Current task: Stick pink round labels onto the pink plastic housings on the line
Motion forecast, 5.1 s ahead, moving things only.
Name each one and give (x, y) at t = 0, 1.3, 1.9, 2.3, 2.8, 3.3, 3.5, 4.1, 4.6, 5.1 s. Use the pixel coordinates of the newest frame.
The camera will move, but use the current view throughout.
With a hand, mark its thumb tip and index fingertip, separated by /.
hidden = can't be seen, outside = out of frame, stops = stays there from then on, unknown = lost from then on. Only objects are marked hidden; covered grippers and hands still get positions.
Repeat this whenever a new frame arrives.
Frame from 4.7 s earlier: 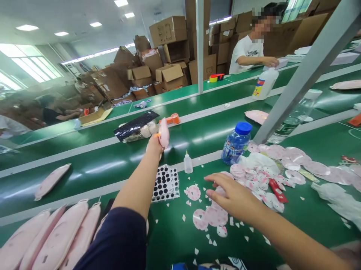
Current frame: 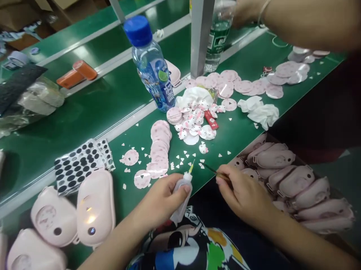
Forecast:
small clear glue bottle with yellow tip: (181, 197) (184, 202) (181, 215) (180, 218) (170, 224) (166, 227) (160, 226) (161, 224) (161, 211) (157, 198)
flat metal blade with taped grip: (216, 173) (196, 172) (194, 173) (201, 176) (176, 180) (189, 140) (168, 188) (184, 150) (165, 187) (194, 145)
left hand: (191, 183)/(188, 192) (191, 178)/(194, 189) (188, 188)/(193, 201) (185, 191)/(193, 200) (172, 185)/(187, 219) (168, 197)/(179, 201) (161, 196)/(177, 205) (162, 200)/(176, 203) (169, 201)/(175, 199) (170, 194)/(173, 189)
right hand: (221, 177)/(219, 177) (216, 179)/(210, 179) (218, 178)/(211, 177) (218, 186)/(212, 181) (186, 188)/(188, 173) (194, 157)/(200, 156) (181, 191)/(186, 181) (189, 164)/(195, 161) (177, 191)/(185, 185) (193, 161)/(202, 161)

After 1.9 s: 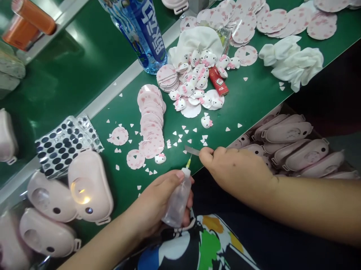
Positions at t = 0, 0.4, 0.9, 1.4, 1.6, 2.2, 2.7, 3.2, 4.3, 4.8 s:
small clear glue bottle with yellow tip: (178, 200) (175, 204) (160, 218) (153, 224) (144, 225) (145, 223) (150, 201) (144, 186) (141, 183) (139, 181)
flat metal blade with taped grip: (193, 151) (202, 154) (167, 162) (183, 104) (153, 176) (176, 120) (149, 174) (191, 110) (164, 146) (159, 146)
left hand: (185, 169)/(192, 183) (182, 174)/(191, 183) (161, 170)/(183, 209) (154, 188)/(172, 190) (141, 188)/(168, 195) (144, 194)/(167, 193) (157, 190)/(168, 184) (160, 182)/(165, 174) (155, 179)/(159, 168) (153, 177)/(158, 165)
right hand: (222, 156)/(214, 156) (223, 166)/(215, 160) (180, 174)/(185, 153) (191, 130)/(201, 129) (170, 182)/(181, 164) (182, 141)/(194, 137) (164, 182)/(178, 170) (188, 136)/(203, 136) (177, 155)/(192, 148) (168, 160)/(186, 153)

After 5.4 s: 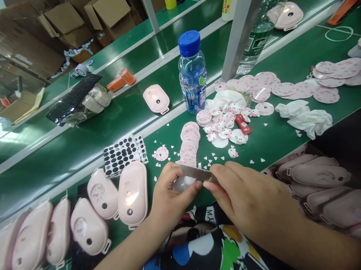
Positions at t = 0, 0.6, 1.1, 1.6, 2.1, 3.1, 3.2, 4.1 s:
flat metal blade with taped grip: (197, 174) (195, 180) (197, 173) (211, 157) (199, 167) (195, 170) (196, 169) (215, 143)
left hand: (199, 182)/(194, 178) (191, 183)/(194, 181) (194, 180)/(201, 176) (193, 183)/(198, 175) (192, 182)/(198, 178) (195, 179)/(198, 172) (195, 179)/(199, 175) (196, 177)/(195, 170)
right hand: (213, 180)/(217, 174) (208, 188)/(212, 182) (209, 182)/(213, 175) (219, 170)/(225, 165) (211, 176)/(216, 170) (209, 178)/(212, 171) (208, 177)/(210, 170) (223, 154)/(228, 155)

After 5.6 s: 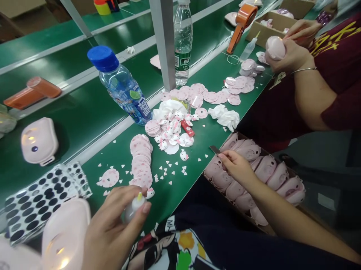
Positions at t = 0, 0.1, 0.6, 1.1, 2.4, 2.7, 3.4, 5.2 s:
small clear glue bottle with yellow tip: (134, 208) (137, 206) (147, 202) (119, 215) (101, 176) (116, 181) (101, 160) (84, 169)
flat metal blade with taped grip: (216, 151) (216, 151) (230, 145) hidden (199, 150) stops
pink plastic housing: (39, 140) (39, 140) (39, 140) (39, 140) (113, 123) (113, 120) outside (39, 263)
left hand: (145, 205)/(145, 197) (148, 203)/(148, 195) (153, 199)/(156, 187) (141, 209)/(142, 195) (103, 109)/(102, 114) (112, 104)/(109, 105) unknown
right hand: (219, 153)/(220, 160) (219, 154)/(221, 161) (232, 151)/(231, 154) (173, 188)/(160, 167) (111, 180)/(101, 167) (132, 184)/(120, 171) (105, 164)/(99, 154) (103, 217)/(125, 185)

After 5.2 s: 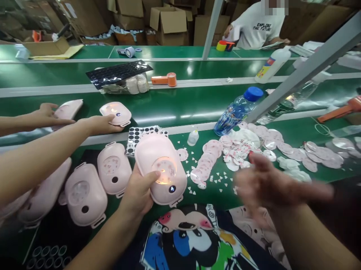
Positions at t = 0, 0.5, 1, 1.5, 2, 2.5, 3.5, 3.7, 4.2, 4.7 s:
small clear glue bottle with yellow tip: (193, 137) (193, 137) (193, 137) (193, 137) (193, 137) (193, 137) (235, 178) (236, 179) (240, 182) (243, 185)
pink plastic housing: (160, 169) (177, 169) (184, 171) (186, 171) (187, 172) (180, 169) (183, 165) (186, 166) (188, 169) (192, 170)
left hand: (164, 170)/(154, 149) (183, 176)/(172, 153) (184, 179)/(180, 159) (187, 180)/(180, 162) (189, 183)/(181, 164) (179, 175)/(175, 162) (185, 188)/(183, 161) (189, 188)/(186, 161) (189, 194)/(186, 166) (191, 196)/(192, 168)

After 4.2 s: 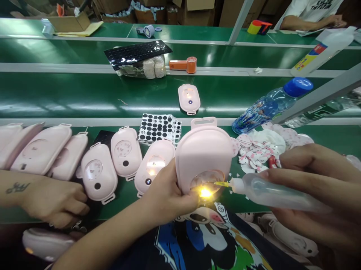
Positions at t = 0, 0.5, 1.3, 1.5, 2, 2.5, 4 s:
small clear glue bottle with yellow tip: (272, 193) (278, 198) (287, 203) (289, 206) (258, 148) (207, 135) (207, 135)
pink plastic housing: (204, 165) (209, 167) (211, 170) (212, 171) (163, 149) (155, 145) (175, 153)
left hand: (201, 192)/(201, 162) (204, 195)/(209, 166) (210, 192)/(211, 166) (212, 190)/(212, 164) (165, 161)/(162, 146) (159, 153)/(156, 140) (176, 165)/(171, 148)
right hand: (272, 192)/(261, 177) (281, 196)/(267, 182) (282, 202)/(272, 188) (283, 203)/(272, 189) (255, 154)/(248, 143) (211, 146)/(210, 136) (217, 184)/(212, 184)

